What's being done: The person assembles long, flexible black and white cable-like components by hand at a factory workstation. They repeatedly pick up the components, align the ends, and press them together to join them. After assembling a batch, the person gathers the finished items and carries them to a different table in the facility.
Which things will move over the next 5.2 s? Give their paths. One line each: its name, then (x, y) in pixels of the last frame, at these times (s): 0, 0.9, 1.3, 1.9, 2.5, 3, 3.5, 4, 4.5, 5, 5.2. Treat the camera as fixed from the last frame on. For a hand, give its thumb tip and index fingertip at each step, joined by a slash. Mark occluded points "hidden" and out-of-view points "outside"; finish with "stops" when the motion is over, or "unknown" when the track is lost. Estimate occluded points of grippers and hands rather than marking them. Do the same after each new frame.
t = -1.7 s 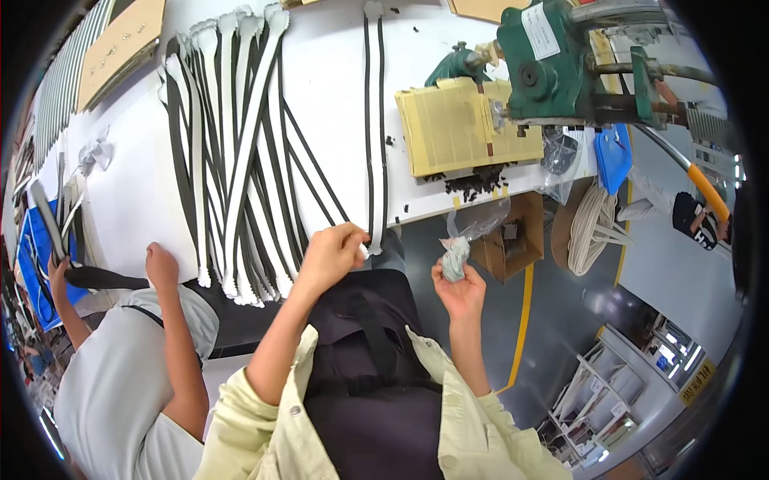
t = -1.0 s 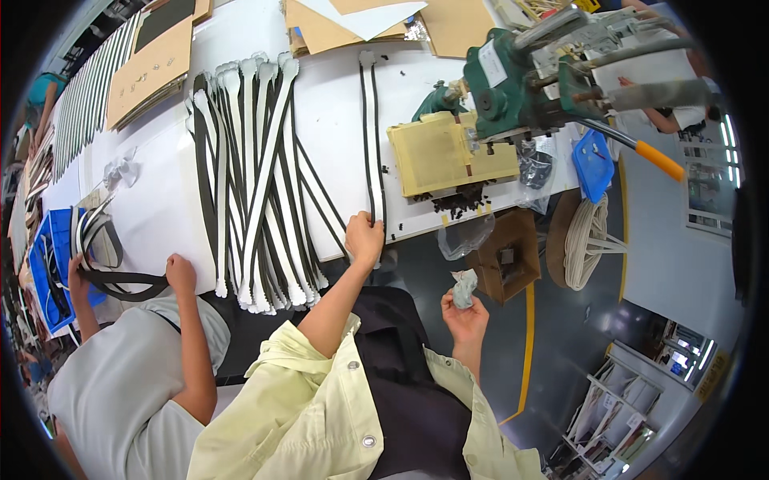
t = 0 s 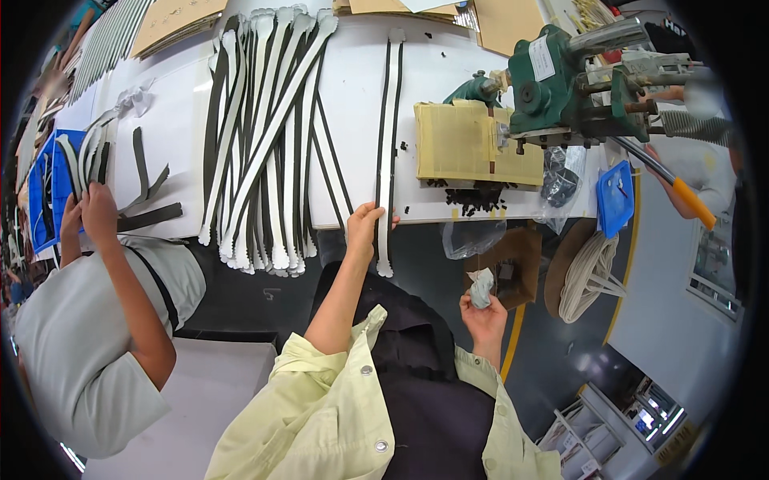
crumpled grey cloth: (481, 287) (476, 280) (479, 272) (476, 281) (469, 298) (466, 305) (465, 302) (464, 300) stops
long black and white strap: (388, 150) (370, 144) (317, 126) (359, 142) (369, 163) (369, 172) (369, 169) (357, 145) (367, 148) stops
left hand: (381, 209)/(384, 205) (343, 197)/(346, 191) (296, 178)/(297, 171) (369, 201)/(374, 196) (377, 220)/(372, 214) (359, 221)/(393, 219) (365, 220)/(392, 218) (369, 227)/(351, 220) (358, 244)/(358, 231) (362, 256)/(364, 249) (357, 256)/(360, 252)
right hand: (488, 293)/(484, 281) (484, 286)/(482, 277) (486, 278)/(484, 269) (483, 287)/(480, 278) (477, 304)/(473, 293) (474, 310)/(470, 300) (473, 306)/(469, 297) stops

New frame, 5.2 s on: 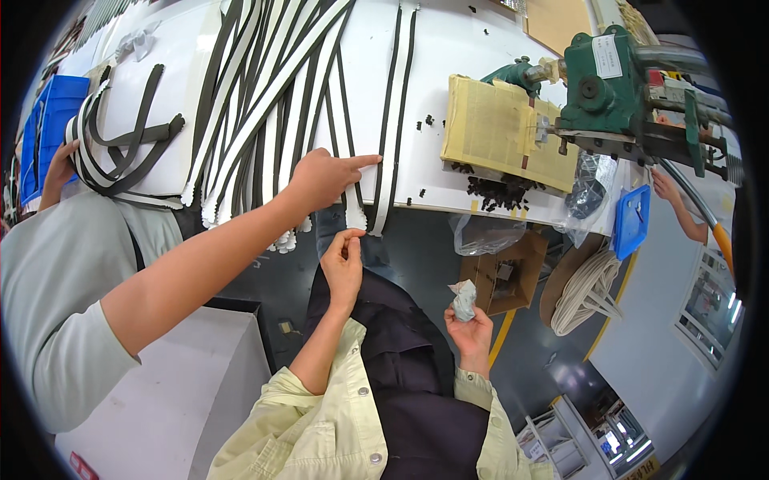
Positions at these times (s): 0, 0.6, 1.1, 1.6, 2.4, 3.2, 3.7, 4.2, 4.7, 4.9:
crumpled grey cloth: (464, 299) (463, 304) (454, 293) (453, 290) (423, 284) (424, 285) (423, 279) (420, 274) (418, 283) (414, 285)
long black and white strap: (394, 114) (394, 114) (390, 112) (390, 156) (396, 165) (397, 168) (399, 163) (384, 168) (398, 164) (394, 166)
left hand: (358, 237)/(362, 233) (360, 190)/(361, 183) (389, 181)/(372, 160) (378, 202)/(375, 186) (379, 226)/(388, 228) (394, 235)/(395, 244) (365, 224)/(381, 221) (375, 225)/(390, 220) (392, 226)/(395, 240) (394, 232)/(395, 248)
right hand: (472, 306)/(470, 295) (474, 304)/(468, 291) (468, 275)/(461, 276) (464, 267)/(455, 272) (413, 257)/(409, 258) (416, 260)/(417, 265) (414, 252)/(414, 257) (409, 247)/(407, 251) (411, 256)/(413, 262) (408, 259)/(411, 264)

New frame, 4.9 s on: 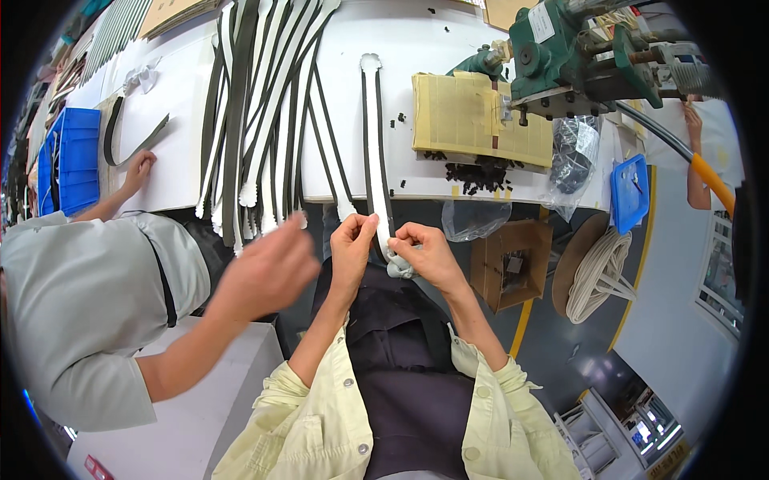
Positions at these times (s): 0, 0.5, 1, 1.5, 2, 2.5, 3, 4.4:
crumpled grey cloth: (400, 266) (421, 268) (439, 269) (456, 264) (460, 251) (451, 250) (452, 250) (403, 276)
long black and white strap: (374, 162) (370, 160) (295, 164) (242, 127) stops
left hand: (373, 216)/(377, 231) (415, 216)/(419, 228) (308, 232)/(319, 225) (279, 229)/(287, 219) (262, 234)/(266, 224) (266, 242)/(271, 235) (296, 242)/(301, 237) (387, 250)/(391, 246)
right hand: (391, 242)/(396, 247) (388, 251)/(387, 242) (438, 247)/(442, 250) (459, 241)/(454, 246) (465, 231)/(460, 237) (462, 221)/(456, 239) (458, 217)/(454, 242) (384, 253)/(382, 223)

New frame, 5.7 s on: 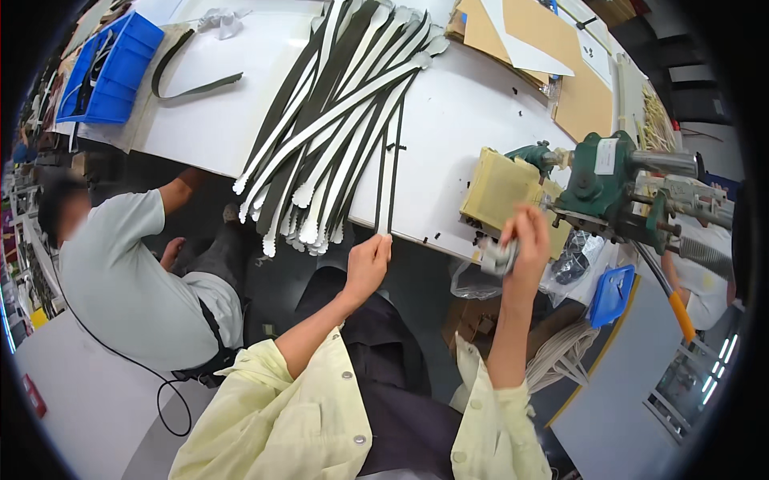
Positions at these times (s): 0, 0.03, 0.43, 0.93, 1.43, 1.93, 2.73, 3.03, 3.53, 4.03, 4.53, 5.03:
crumpled grey cloth: (497, 256) (500, 239) (462, 125) (475, 149) stops
long black and white strap: hidden hidden hidden (75, 153) (75, 153) (75, 153) (75, 153) (75, 153) (75, 153) (191, 163) (36, 265) (195, 253)
left hand: (392, 236)/(387, 254) (391, 240)/(385, 259) (409, 254)/(409, 253) (416, 263)/(412, 260) (403, 198)/(392, 207) (483, 232)/(486, 226) (511, 228)/(495, 196) (502, 211)/(503, 206) (372, 269)/(379, 279) (337, 275)/(345, 279) (324, 233)/(342, 216) (330, 209)/(362, 179)
right hand: (516, 215)/(510, 206) (520, 195)/(514, 187) (446, 141)/(453, 123) (446, 209)/(443, 209) (454, 198)/(446, 212) (493, 227)/(471, 215) (524, 217)/(500, 189) (498, 249)/(478, 219) (361, 165)/(346, 162) (225, 81)/(224, 92) (361, 66)/(341, 39) (445, 285)/(428, 246)

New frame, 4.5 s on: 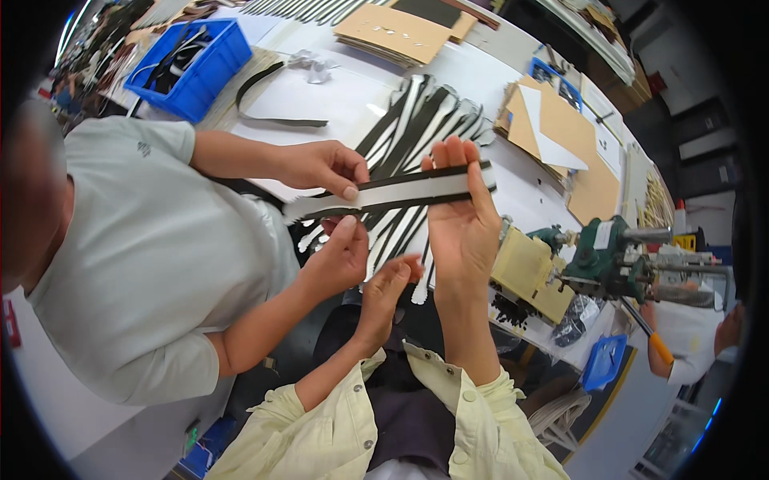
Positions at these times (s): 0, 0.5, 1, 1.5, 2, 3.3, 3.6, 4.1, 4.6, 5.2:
long black and white strap: (396, 193) (426, 237) (494, 274) (499, 292) (494, 293) (492, 288) (489, 289) (486, 293) (490, 288) (487, 296)
left hand: (404, 267)/(416, 259) (432, 246)/(450, 232) (478, 313)/(478, 323) (461, 300)/(464, 298) (462, 305)/(461, 308) (458, 297)/(456, 290) (452, 294)/(451, 291) (453, 299)/(452, 298) (461, 301)/(462, 293) (456, 303)/(455, 302)
right hand: (479, 166)/(467, 144) (494, 306)/(482, 282) (497, 278)/(488, 265) (489, 305)/(484, 294) (485, 310)/(483, 304) (476, 306)/(481, 305) (477, 307)/(478, 303) (481, 304)/(475, 301) (471, 305)/(469, 300) (476, 305)/(477, 296)

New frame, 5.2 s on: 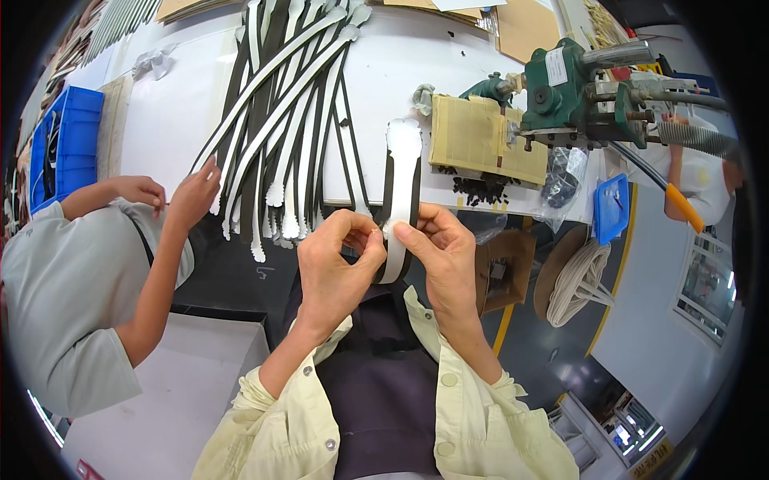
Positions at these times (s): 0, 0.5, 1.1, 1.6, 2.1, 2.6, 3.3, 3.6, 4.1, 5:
left hand: (375, 234)/(372, 233) (376, 236)/(376, 234) (378, 232)/(376, 231) (390, 231)/(383, 224) (382, 234)/(383, 227) (375, 240)/(375, 231) (371, 246)/(373, 237) (375, 251)/(377, 241) (378, 254)/(379, 247) (381, 245)/(379, 237)
right hand: (402, 226)/(402, 210) (403, 226)/(405, 208) (410, 223)/(406, 205) (412, 221)/(413, 206) (398, 231)/(400, 219) (396, 238)/(392, 227) (390, 244)/(395, 246) (392, 247)/(392, 239) (390, 249)/(391, 237) (400, 236)/(395, 229)

